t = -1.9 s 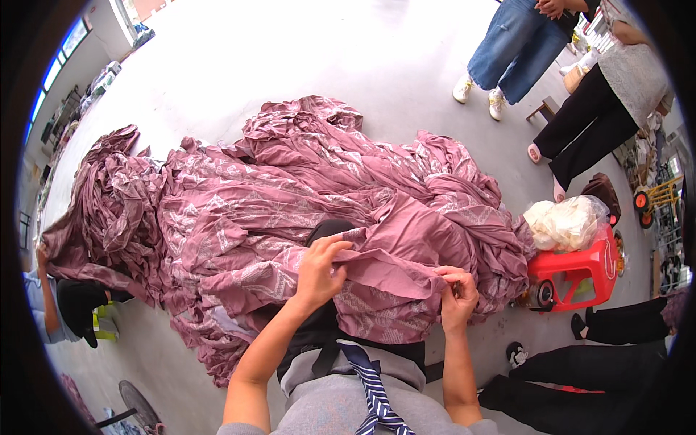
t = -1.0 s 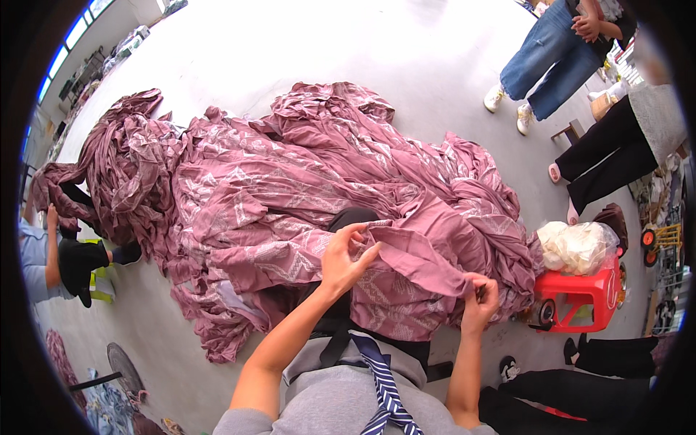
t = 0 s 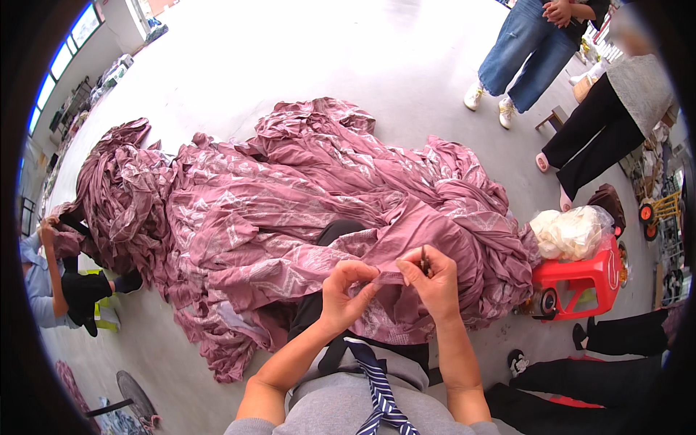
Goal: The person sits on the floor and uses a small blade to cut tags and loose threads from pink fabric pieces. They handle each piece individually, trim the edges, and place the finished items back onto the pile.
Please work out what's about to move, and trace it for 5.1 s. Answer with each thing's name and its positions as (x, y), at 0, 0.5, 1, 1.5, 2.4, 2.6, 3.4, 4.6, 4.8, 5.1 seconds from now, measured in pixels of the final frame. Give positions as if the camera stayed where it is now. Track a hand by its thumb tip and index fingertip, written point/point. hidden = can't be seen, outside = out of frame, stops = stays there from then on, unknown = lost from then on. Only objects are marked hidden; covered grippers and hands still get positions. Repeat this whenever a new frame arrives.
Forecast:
pink patterned garment: (397, 274) (392, 277) (388, 273) (387, 276) (398, 279) (395, 275) (409, 273) (413, 269) (414, 268) (403, 273)
small black thread snips: (424, 262) (421, 268) (401, 284) (407, 292) (465, 225) (468, 232) (431, 296) (432, 289) (446, 284) (473, 284)
left hand: (378, 286)/(365, 269) (360, 278)/(350, 260) (362, 280)/(350, 262) (362, 275)/(352, 258) (343, 250)/(346, 241) (346, 266)/(346, 258) (409, 302)/(415, 296) (400, 293)/(406, 292) (399, 290)/(405, 288) (363, 262)/(369, 252)
right hand: (396, 265)/(399, 265) (413, 270)/(420, 262) (393, 289)/(407, 279) (390, 292)/(405, 278) (451, 224)/(452, 233) (455, 228)/(458, 229) (415, 296)/(419, 284) (424, 290)/(434, 282) (429, 294)/(442, 274) (454, 276)/(461, 275)

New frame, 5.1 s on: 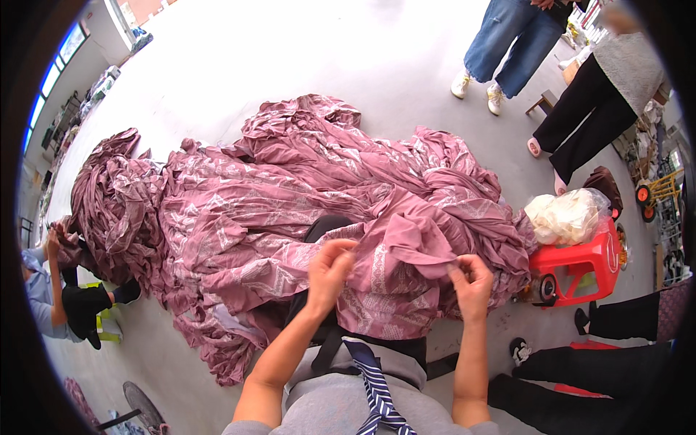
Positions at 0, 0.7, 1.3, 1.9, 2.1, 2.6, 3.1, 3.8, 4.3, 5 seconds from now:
pink patterned garment: (391, 266) (367, 270) (353, 268) (361, 263) (360, 267) (354, 273) (366, 259) (377, 262) (399, 268) (429, 251)
small black thread snips: (465, 274) (402, 291) (371, 297) (379, 259) (376, 259) (356, 259) (376, 282) (429, 290) (447, 296) (625, 228)
left hand: (349, 257)/(356, 246) (308, 287)/(307, 278) (285, 298)/(281, 298) (342, 267)/(337, 260) (340, 263)/(334, 260) (345, 256)/(337, 256) (317, 285)/(308, 261) (299, 283)/(297, 268) (386, 246)/(384, 245) (335, 272)/(335, 258)
right hand: (445, 267)/(452, 265) (403, 284)/(399, 274) (364, 293)/(362, 283) (372, 260)/(373, 245) (370, 268)/(377, 250) (355, 265)/(367, 254) (379, 281)/(377, 272) (427, 291)/(428, 284) (442, 299)/(444, 291) (615, 223)/(613, 229)

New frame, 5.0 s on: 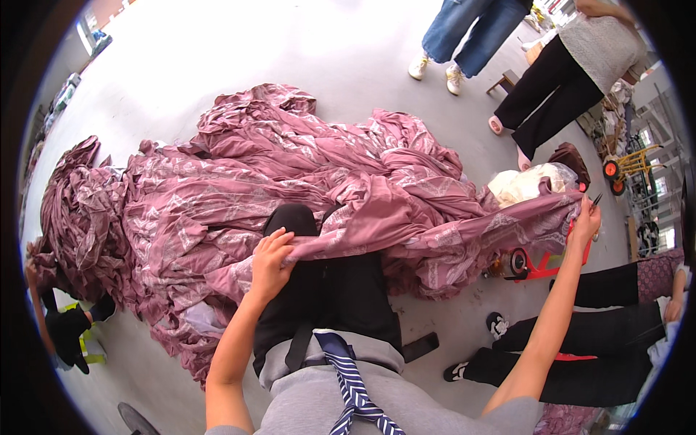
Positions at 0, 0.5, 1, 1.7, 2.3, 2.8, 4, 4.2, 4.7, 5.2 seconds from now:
pink patterned garment: (391, 234) (348, 305) (330, 245) (317, 271) (313, 263) (309, 260) (308, 265) (305, 267) (308, 270) (311, 271)
small black thread snips: (595, 202) (590, 217) (412, 226) (370, 294) (310, 277) (302, 265) (295, 270) (291, 270) (308, 255) (311, 266)
left hand: (298, 262)/(296, 248) (144, 251)/(148, 247) (267, 248)/(260, 232) (266, 262)/(240, 242) (271, 264)/(261, 259) (261, 271)/(265, 262) (263, 269)/(263, 260) (264, 269)/(264, 260) (264, 282)/(270, 271) (252, 295)/(262, 290)
right hand: (584, 197)/(582, 203) (577, 204)/(575, 209) (396, 228)/(403, 219) (377, 296)/(370, 287) (307, 283)/(317, 269) (302, 271)/(312, 264) (296, 278)/(306, 266) (293, 279)/(303, 267) (300, 248)/(304, 241) (313, 272)/(323, 263)

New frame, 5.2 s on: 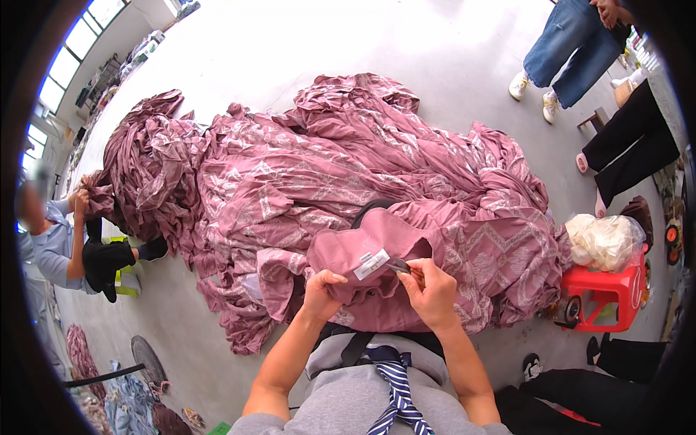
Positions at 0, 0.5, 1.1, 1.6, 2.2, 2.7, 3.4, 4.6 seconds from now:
pink patterned garment: (394, 270) (393, 270) (393, 270) (393, 269) (395, 269) (403, 271) (394, 270) (402, 245)
small black thread snips: (400, 266) (397, 263) (396, 263) (411, 256) (415, 267) (425, 256) (399, 267) (425, 272)
left hand: (327, 279)/(340, 277) (328, 278)/(349, 263) (331, 272)/(352, 253) (333, 272)/(357, 251) (332, 265)/(348, 254) (384, 273)/(383, 259) (345, 255)/(363, 250) (348, 200)/(347, 196)
right hand: (400, 273)/(412, 266) (396, 269)/(408, 263) (395, 270)/(407, 263) (397, 265)/(410, 252) (403, 269)/(418, 258) (406, 252)/(408, 259) (399, 270)/(410, 263) (425, 274)/(421, 263)

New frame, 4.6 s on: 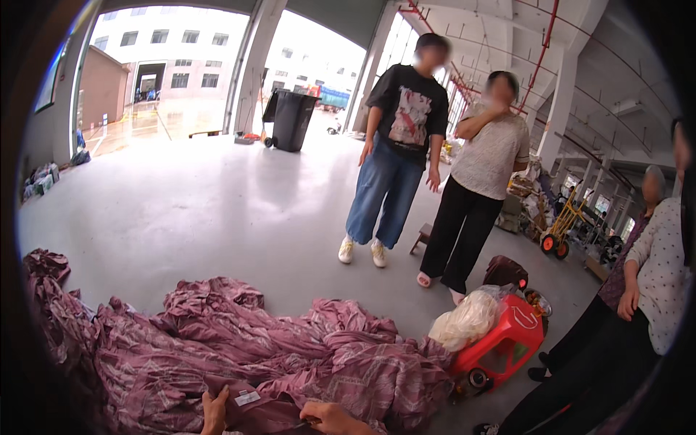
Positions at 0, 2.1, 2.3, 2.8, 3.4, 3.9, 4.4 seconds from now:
pink patterned garment: (283, 411) (358, 406) (364, 409) (332, 408) (295, 415) (286, 411) (278, 418)
small black thread snips: (307, 422) (454, 335) (511, 305) (420, 334) (315, 348) (298, 365) (379, 376)
left hand: (226, 387)/(225, 384) (283, 396)/(285, 397) (290, 396)/(292, 398) (258, 381)/(261, 382) (240, 392)/(237, 385) (246, 397)/(243, 389) (120, 319)/(113, 315)
right hand: (308, 423)/(299, 417) (451, 336)/(457, 324) (511, 312)/(515, 304) (397, 371)/(396, 366) (304, 362)/(300, 360) (291, 373)/(288, 374) (299, 358)/(301, 360)

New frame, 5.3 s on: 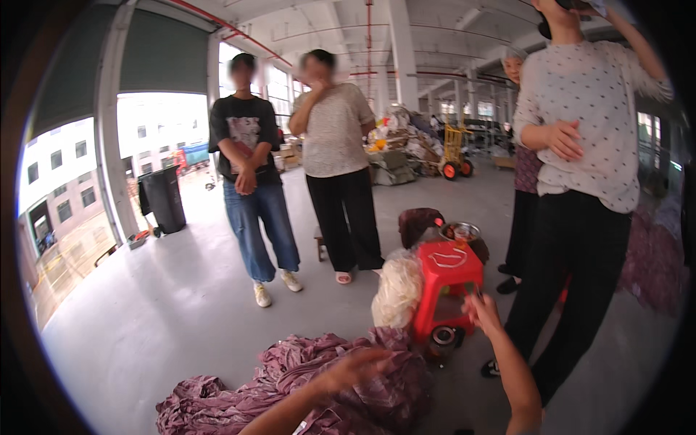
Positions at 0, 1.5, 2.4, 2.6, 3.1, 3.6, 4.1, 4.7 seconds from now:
pink patterned garment: (337, 422) (291, 432) outside outside outside outside outside outside
small black thread snips: (477, 291) (309, 422) outside outside (361, 383) outside outside outside
left hand: (380, 367)/(386, 352) outside outside outside outside outside outside outside
right hand: (470, 295)/(465, 304) (308, 425)/(306, 416) (329, 379)/(325, 361) outside (345, 398)/(348, 397) outside outside outside

